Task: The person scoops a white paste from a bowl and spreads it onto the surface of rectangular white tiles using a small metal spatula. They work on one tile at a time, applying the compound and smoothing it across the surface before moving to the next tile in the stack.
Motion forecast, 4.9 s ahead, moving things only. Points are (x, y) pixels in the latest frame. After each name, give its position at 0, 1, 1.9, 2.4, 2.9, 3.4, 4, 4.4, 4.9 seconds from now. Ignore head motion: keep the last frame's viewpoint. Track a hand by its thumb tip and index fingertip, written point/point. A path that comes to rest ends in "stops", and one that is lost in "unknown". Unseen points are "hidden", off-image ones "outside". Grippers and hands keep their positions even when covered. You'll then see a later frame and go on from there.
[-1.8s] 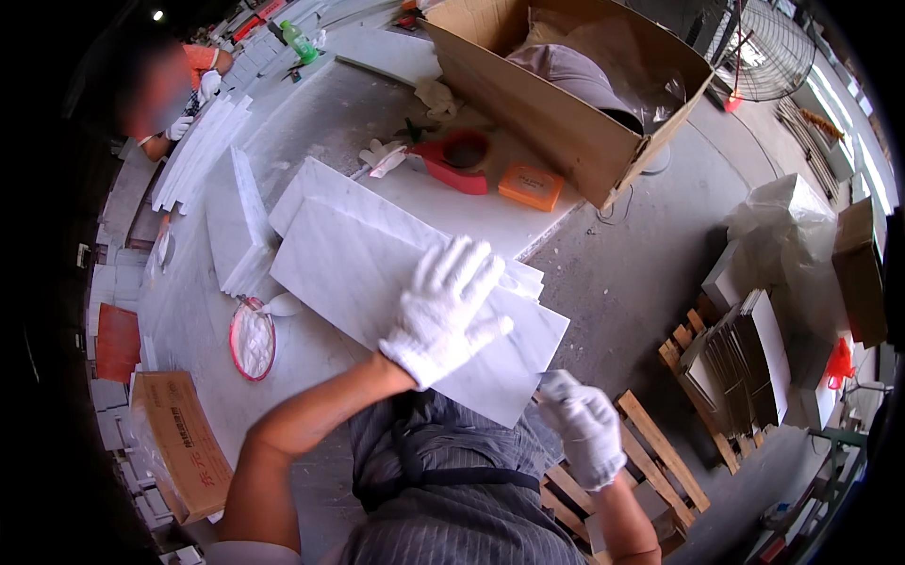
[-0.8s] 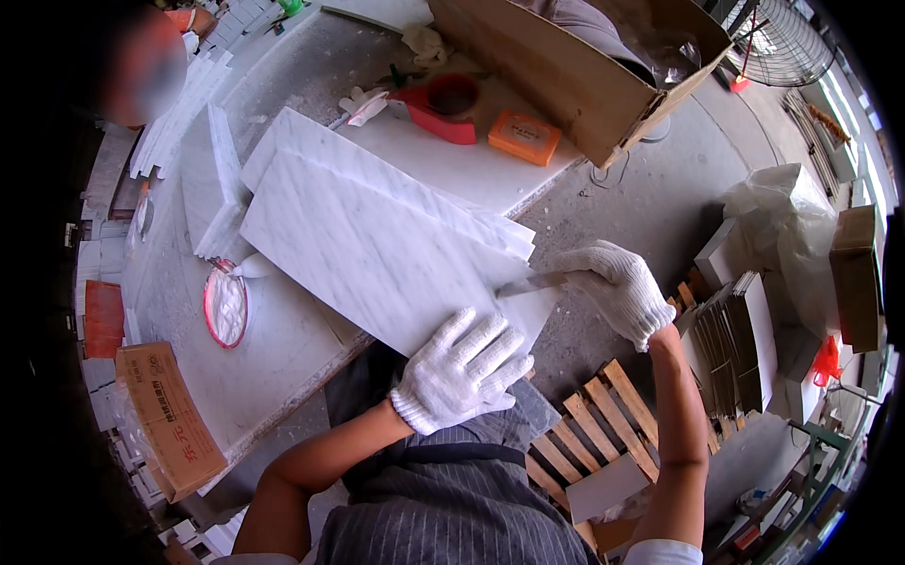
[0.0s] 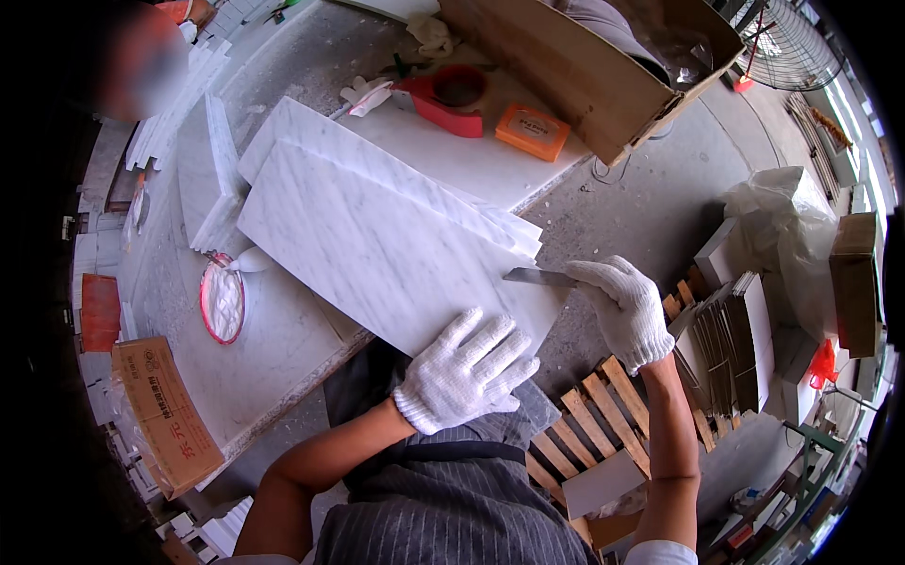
white marble tile: (387, 258) (392, 261) (388, 279) stops
small metal spatula: (544, 278) (642, 274) (532, 317) (536, 321) (542, 324) (539, 320) (564, 324) (581, 327) (554, 316)
left hand: (513, 404)/(532, 359) (515, 376)/(530, 357) (489, 413)/(491, 406) (491, 411)/(489, 407) (492, 411)/(488, 406) (492, 411)/(493, 405) (488, 416)/(505, 405) (489, 413)/(509, 402) (489, 414)/(512, 399)
right hand: (584, 286)/(572, 267) (651, 292)/(643, 271) (546, 319)/(531, 304) (552, 322)/(535, 310) (556, 323)/(539, 309) (560, 322)/(540, 309) (583, 327)/(562, 312) (586, 347)/(587, 334) (580, 349)/(576, 324)

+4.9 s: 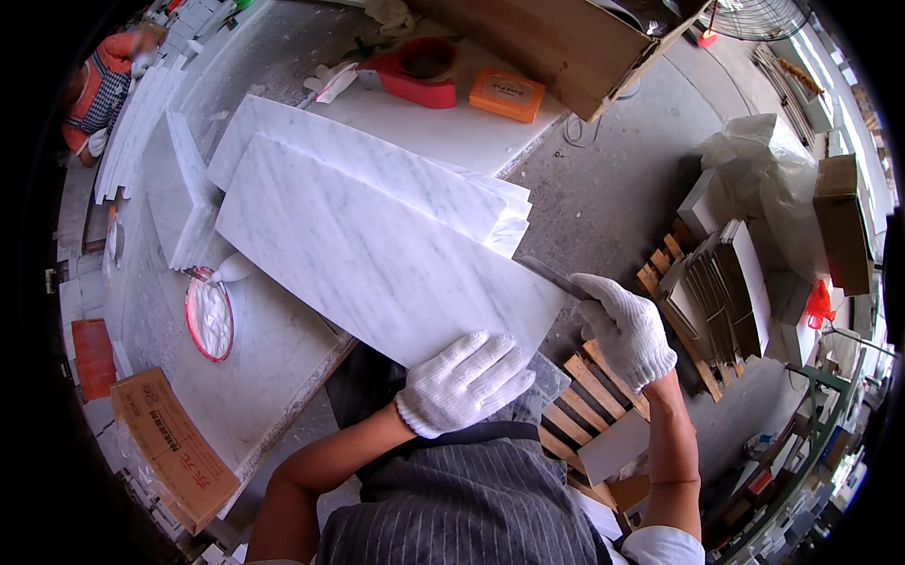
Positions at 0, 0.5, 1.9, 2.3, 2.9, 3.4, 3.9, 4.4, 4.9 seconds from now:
white marble tile: (376, 260) (374, 258) (374, 250) (372, 251) (374, 255) (385, 263) (389, 286) stops
small metal spatula: (554, 277) (558, 285) (579, 304) (572, 304) (589, 264) (573, 293) (557, 326) (540, 359) (522, 392)
left hand: (504, 388)/(525, 369) (505, 390)/(528, 367) (476, 361)/(499, 339) (474, 360)/(500, 341) (473, 362)/(499, 344) (460, 354)/(484, 330) (465, 386)/(485, 363) stops
right hand: (587, 307)/(578, 283) (571, 306)/(559, 281) (563, 333)/(590, 302) (561, 324)/(571, 291) (596, 291)/(572, 275) (566, 316)/(548, 312) (511, 319)/(486, 303) (533, 343)/(514, 334) (529, 349)/(512, 329)

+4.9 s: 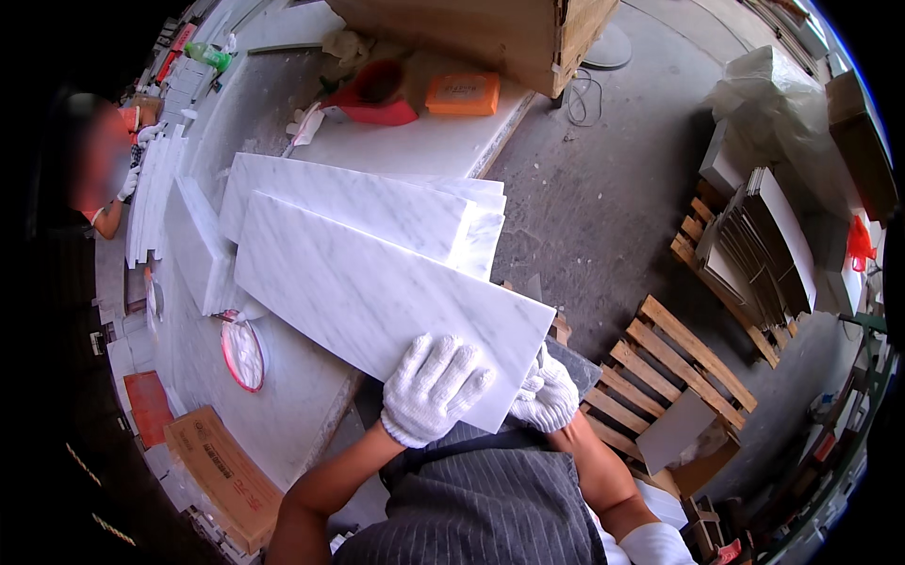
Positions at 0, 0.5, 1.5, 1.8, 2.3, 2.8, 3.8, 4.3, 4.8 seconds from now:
white marble tile: (385, 304) (384, 305) (383, 302) (383, 303) (381, 301) (368, 300) (353, 298) (222, 327) (169, 273)
small metal spatula: (529, 391) (510, 353) (471, 274) (524, 296) (519, 292) (560, 298) (502, 287) (356, 225) (256, 182)
left hand: (469, 393)/(486, 369) (465, 394)/(483, 370) (467, 393)/(486, 369) (470, 393)/(489, 370) (469, 392)/(488, 369) (477, 383)/(498, 361) (402, 345)/(413, 334) (236, 380)/(245, 359) (160, 307)/(168, 296)
right hand: (531, 346)/(512, 328) (524, 333)/(508, 312) (501, 270)/(483, 262) (544, 291)/(523, 277) (537, 286)/(520, 279) (581, 300)/(570, 292) (529, 292)/(522, 292) (370, 224)/(372, 227) (267, 177)/(270, 170)

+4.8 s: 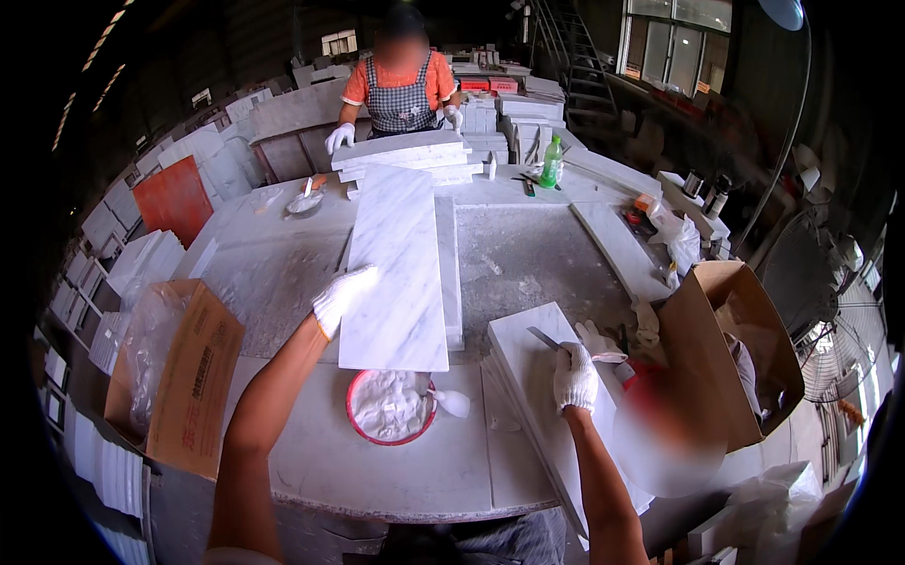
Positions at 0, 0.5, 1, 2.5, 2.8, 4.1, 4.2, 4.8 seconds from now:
white marble tile: (394, 258) (424, 260) stops
small metal spatula: (549, 340) (549, 343) (552, 344) (688, 510) (688, 532) (689, 522) (689, 523) (679, 522)
left hand: (370, 271)/(379, 273) (407, 261)/(411, 267) (406, 270)/(392, 273) (607, 562)/(642, 529) (595, 498)/(615, 460) (626, 522)/(648, 484) (622, 543)/(647, 506) (536, 544)/(539, 540)
right hand: (563, 351)/(564, 347) (567, 356)/(567, 353) (567, 357)/(567, 354) (674, 527)/(678, 515) (673, 546)/(677, 537) (673, 537)/(672, 533) (674, 538)/(674, 534) (666, 533)/(663, 529)

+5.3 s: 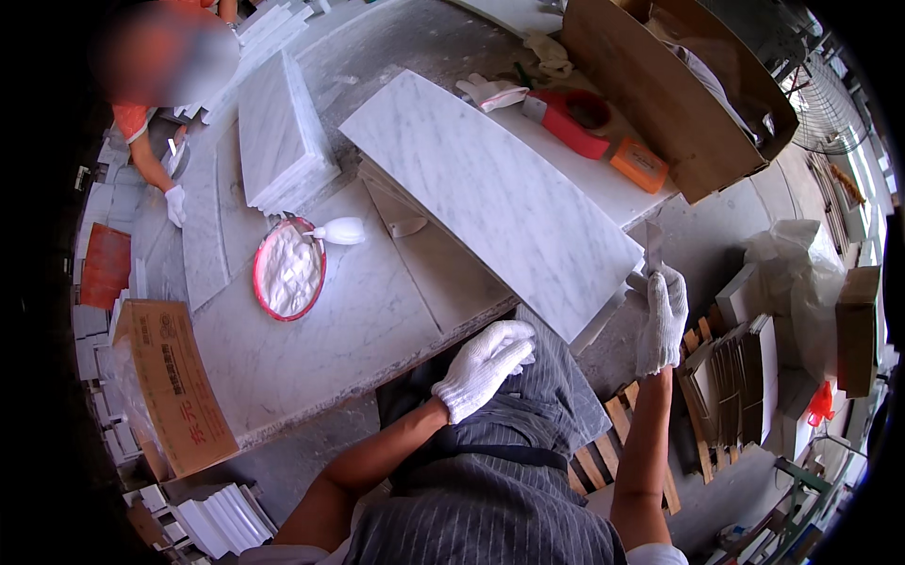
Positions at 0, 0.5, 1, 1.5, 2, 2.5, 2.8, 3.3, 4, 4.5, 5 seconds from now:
white marble tile: (493, 195) (487, 193) (478, 209) (475, 213) (481, 223) (463, 219) stops
small metal spatula: (653, 250) (643, 243) (614, 297) (639, 277) (580, 265) (405, 253) (405, 248) (326, 264) (328, 275) (334, 272) (504, 218)
small white squeeze bottle: (342, 232) (342, 232) (342, 232) (342, 232) (342, 232) (342, 232) (339, 232) (345, 332) (336, 356) (334, 350) (364, 293)
left hand: (525, 346)/(529, 332) (536, 309)/(535, 315) (499, 322)/(509, 323) (491, 307)/(501, 307) (528, 341)/(533, 343) (385, 267)/(374, 263) (368, 223)/(372, 230) (374, 333)/(369, 328) (360, 358)/(353, 350) (349, 356)/(337, 339) (387, 299)/(370, 285)
right hand: (656, 273)/(648, 267) (650, 267)/(644, 262) (628, 316)/(621, 312) (645, 302)/(639, 296) (595, 290)/(587, 283) (441, 272)/(436, 239) (434, 266)/(433, 239) (349, 258)/(345, 246) (342, 268)/(341, 259) (357, 271)/(358, 264) (533, 230)/(533, 221)

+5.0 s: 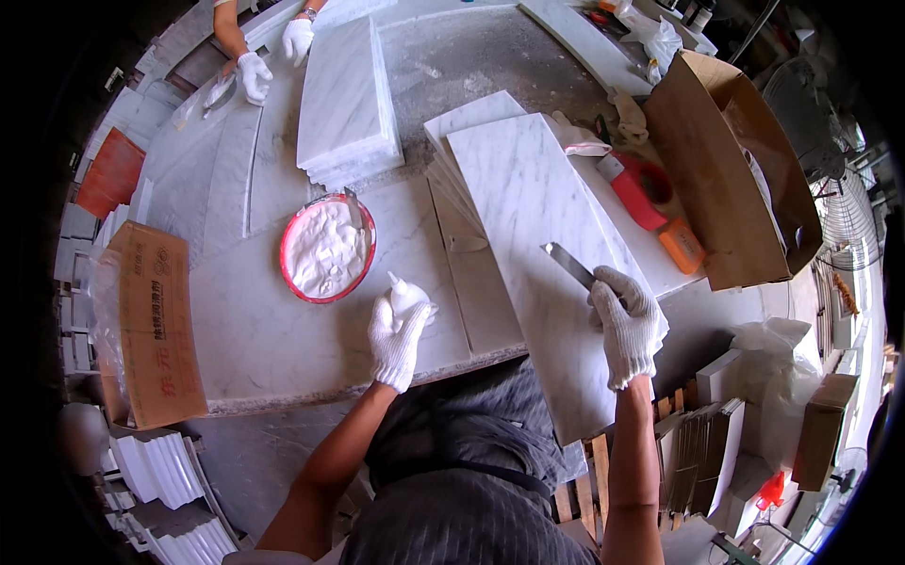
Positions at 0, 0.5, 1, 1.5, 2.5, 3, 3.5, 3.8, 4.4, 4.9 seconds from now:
small metal spatula: (571, 266) (563, 235) (632, 265) (575, 257) (586, 266) (545, 238) (542, 239) (539, 229) (540, 248) (540, 245)
small white squeeze bottle: (407, 297) (419, 286) (415, 273) (419, 283) (439, 278) (439, 277) (434, 280) (431, 280) (430, 280) (461, 234)
left hand: (425, 308)/(408, 289) (432, 292)/(418, 283) (423, 288)/(423, 263) (449, 292)/(436, 261) (454, 292)/(441, 263) (454, 291)/(439, 263) (449, 289)/(434, 265) (449, 287)/(431, 264) (446, 285)/(427, 260) (460, 247)/(450, 216)
right hand: (596, 285)/(594, 276) (589, 257)/(594, 241) (614, 302)/(604, 292) (589, 300)/(585, 266) (601, 289)/(594, 267) (564, 263)/(562, 241) (562, 262)/(557, 241) (558, 257)/(550, 235) (558, 277)/(546, 250) (558, 273)/(554, 246)

